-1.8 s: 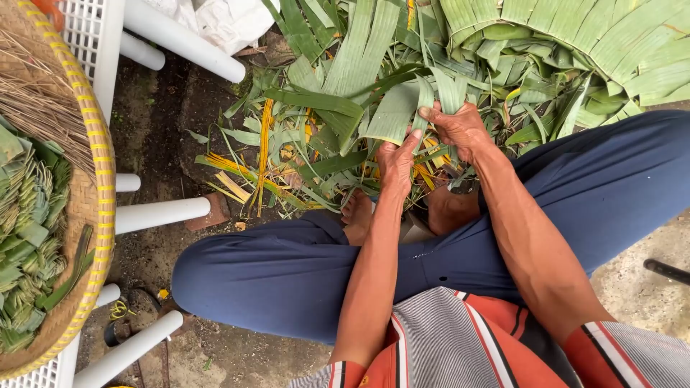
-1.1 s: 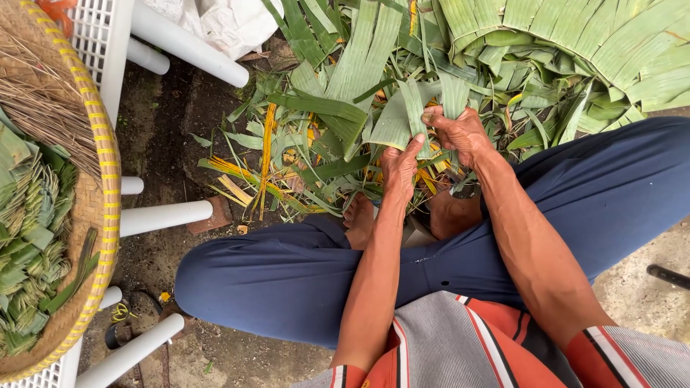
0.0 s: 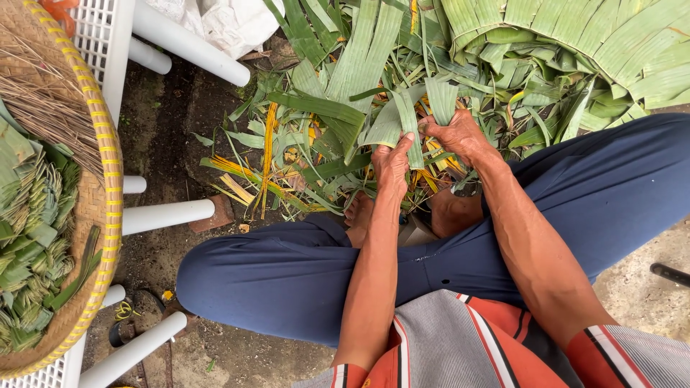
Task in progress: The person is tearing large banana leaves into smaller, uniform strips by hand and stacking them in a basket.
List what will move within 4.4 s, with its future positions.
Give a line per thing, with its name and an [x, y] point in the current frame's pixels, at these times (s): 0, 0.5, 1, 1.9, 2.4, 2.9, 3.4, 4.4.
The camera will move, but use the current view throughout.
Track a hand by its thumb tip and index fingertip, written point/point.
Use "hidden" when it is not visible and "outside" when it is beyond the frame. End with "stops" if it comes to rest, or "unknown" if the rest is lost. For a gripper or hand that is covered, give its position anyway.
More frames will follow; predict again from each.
torn banana leaf section: [388, 119] [388, 120] [387, 120] [386, 123] [386, 122] [387, 122] [388, 122] [364, 118]
left hand: [410, 139]/[405, 138] [414, 137]/[406, 137] [413, 138]/[406, 140] [412, 137]/[406, 137] [412, 138]/[405, 137] [415, 139]/[409, 139] [419, 142]/[410, 135] [396, 130]/[391, 139]
right hand: [424, 129]/[424, 124] [419, 128]/[420, 119] [423, 132]/[423, 121] [422, 128]/[422, 118] [425, 130]/[423, 122] [422, 135]/[433, 137] [419, 136]/[424, 135] unknown

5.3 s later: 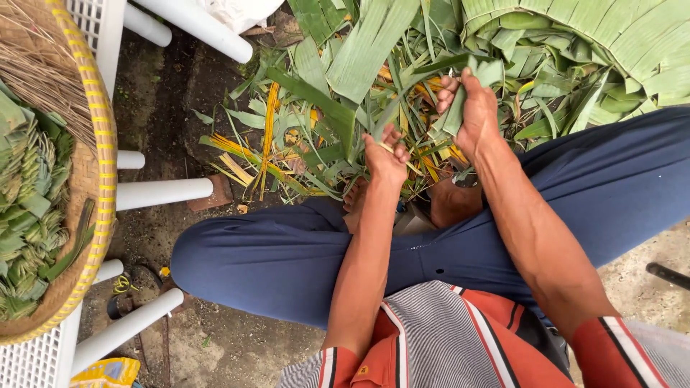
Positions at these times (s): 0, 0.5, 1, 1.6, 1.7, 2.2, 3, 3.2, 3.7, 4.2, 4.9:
torn banana leaf section: [369, 106] [387, 103] [385, 100] [390, 90] [390, 88] [408, 86] [412, 84] [414, 85] [426, 83] [375, 87] [392, 86]
bunch of banana leaf strips: [474, 84] [466, 98] [454, 97] [472, 86] [470, 83] [460, 84] [460, 83] [460, 83] [514, 38] [519, 45] [451, 81]
left hand: [361, 135]/[392, 124] [384, 129]/[410, 122] [378, 114]/[384, 112] [380, 108]/[380, 119] [379, 106]/[379, 117] [393, 122]/[392, 127] [399, 125]/[392, 116] [398, 126]/[390, 117] [400, 124]/[403, 118] [361, 114]/[369, 109] [371, 107]/[389, 107]
right hand: [465, 73]/[455, 76] [442, 103]/[434, 111] [440, 115]/[438, 119] [446, 89]/[435, 100] [443, 86]/[437, 97] [428, 110]/[434, 110] [430, 110]/[435, 113] [430, 110]/[436, 115] [482, 46]/[490, 45] [485, 52]/[477, 63] [417, 100]/[429, 105]

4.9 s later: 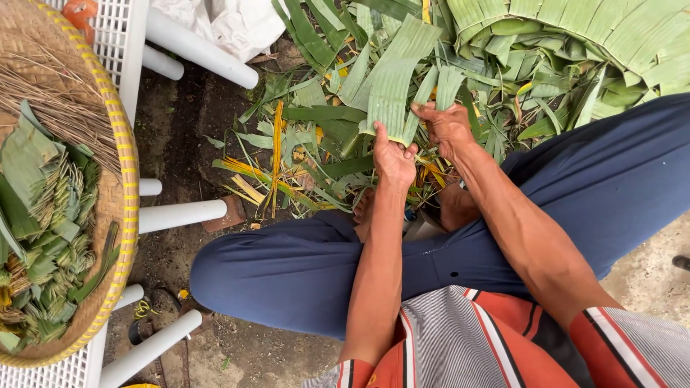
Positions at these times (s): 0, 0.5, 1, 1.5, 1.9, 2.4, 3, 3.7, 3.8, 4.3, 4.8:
torn banana leaf section: [390, 97] [393, 100] [390, 102] [400, 100] [400, 99] [400, 99] [384, 98] [383, 101] [385, 103] [392, 100] [404, 100]
bunch of banana leaf strips: [447, 88] [470, 75] [441, 87] [434, 89] [433, 90] [433, 92] [571, 6] [436, 94] [457, 74] [447, 81] [441, 86]
left hand: [371, 118]/[389, 118] [383, 122]/[397, 119] [388, 125]/[395, 126] [398, 128]/[399, 128] [401, 130]/[401, 130] [399, 131]/[397, 125] [382, 132]/[382, 123] [381, 126]/[385, 133] [383, 128]/[386, 135] [401, 126]/[398, 122] [404, 127]/[404, 128]
right hand: [416, 109]/[427, 113] [451, 83]/[453, 85] [420, 108]/[422, 112] [419, 120]/[422, 115] [419, 120]/[424, 118] [415, 121]/[421, 121] outside [415, 114]/[423, 118] [437, 90]/[441, 98] [433, 107]/[432, 95] [414, 116]/[420, 112]

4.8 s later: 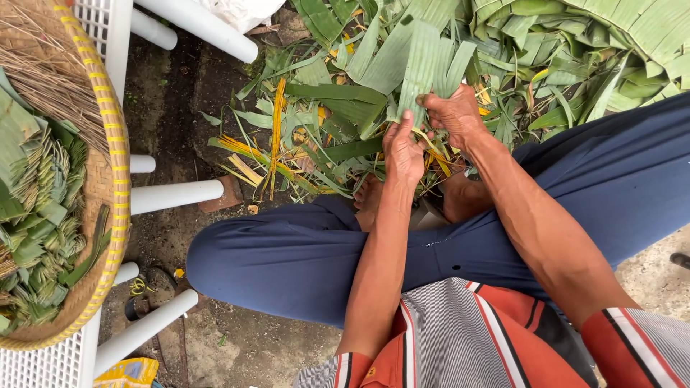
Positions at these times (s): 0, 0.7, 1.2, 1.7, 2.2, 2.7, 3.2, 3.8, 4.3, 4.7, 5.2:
torn banana leaf section: [412, 84] [412, 87] [391, 88] [403, 87] [396, 87] [398, 86] [405, 86] [406, 90] [405, 91] [403, 93] [398, 90]
bunch of banana leaf strips: [452, 70] [451, 72] [538, 8] [492, 61] [463, 61] [479, 66] [451, 71] [446, 73] [444, 73] [445, 73] [500, 29]
left hand: [410, 113]/[411, 114] [407, 110]/[408, 111] [404, 121]/[414, 118] [394, 115]/[401, 113] [392, 106]/[406, 113] [403, 116]/[406, 124] [406, 116]/[405, 125] [409, 113]/[403, 132] [407, 112]/[403, 134] [409, 111]/[408, 123] [401, 117]/[411, 120]
right hand: [421, 102]/[428, 97] [419, 100]/[425, 99] outside [458, 66]/[449, 92] [444, 79]/[453, 77] [464, 84]/[459, 74] [425, 100]/[428, 96] [425, 108]/[424, 102] [423, 107]/[423, 105] [423, 107]/[425, 107] [478, 43]/[480, 51]

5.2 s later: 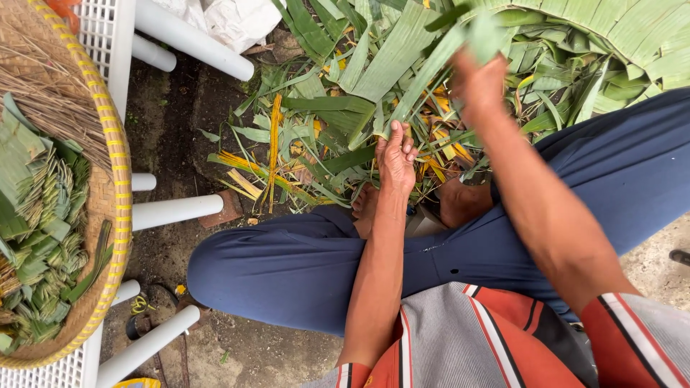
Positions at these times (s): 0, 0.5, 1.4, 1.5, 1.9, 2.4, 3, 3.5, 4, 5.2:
torn banana leaf section: [388, 99] [373, 99] [369, 111] [370, 110] [382, 103] [385, 99] [381, 105] [383, 106] [382, 110] [379, 105]
bunch of banana leaf strips: [482, 38] [566, 16] [515, 30] [505, 44] [446, 81] [453, 68] [584, 42] [533, 65] [466, 102] [461, 82]
left hand: [393, 125]/[402, 127] [379, 125]/[390, 125] [397, 130]/[408, 125] [398, 130]/[405, 122] [415, 128]/[427, 123] [399, 131]/[408, 128] [388, 139]/[393, 133] [397, 141]/[397, 135] [401, 142]/[403, 136] [391, 129]/[408, 127]
right hand: [463, 52]/[465, 59] [512, 35]/[508, 49] [499, 34]/[499, 38] [488, 52]/[484, 52] [440, 100]/[437, 97] [440, 98]/[442, 88] [565, 50]/[558, 38] [526, 61]/[505, 66] [452, 106]/[436, 113] [435, 107]/[444, 108]

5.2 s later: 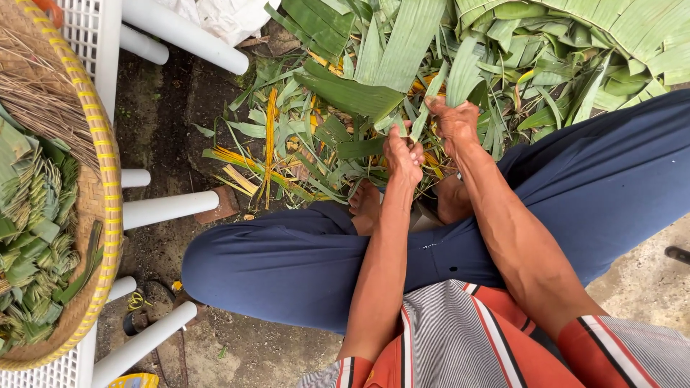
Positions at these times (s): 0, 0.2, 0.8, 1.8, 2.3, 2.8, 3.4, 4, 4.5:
torn banana leaf section: [377, 99] [375, 99] [369, 105] [389, 34] [334, 49] [368, 102] [378, 105] stops
bunch of banana leaf strips: [461, 75] [517, 49] [467, 84] outside [429, 40] [427, 88] [431, 86] [423, 81] [423, 85]
left hand: [390, 124]/[407, 122] [391, 134]/[410, 133] [373, 150]/[369, 152] [364, 38]/[361, 32] [295, 78]/[278, 89] [362, 123]/[360, 126] [374, 128]/[371, 129] [375, 127]/[369, 124] [373, 127]/[366, 121]
right hand: [435, 102]/[443, 102] [489, 59]/[492, 67] [447, 103]/[438, 110] [463, 36]/[463, 51] [399, 89]/[403, 97] [411, 109]/[407, 115] [411, 97]/[405, 111] [396, 120]/[400, 112] [405, 111]/[405, 124]

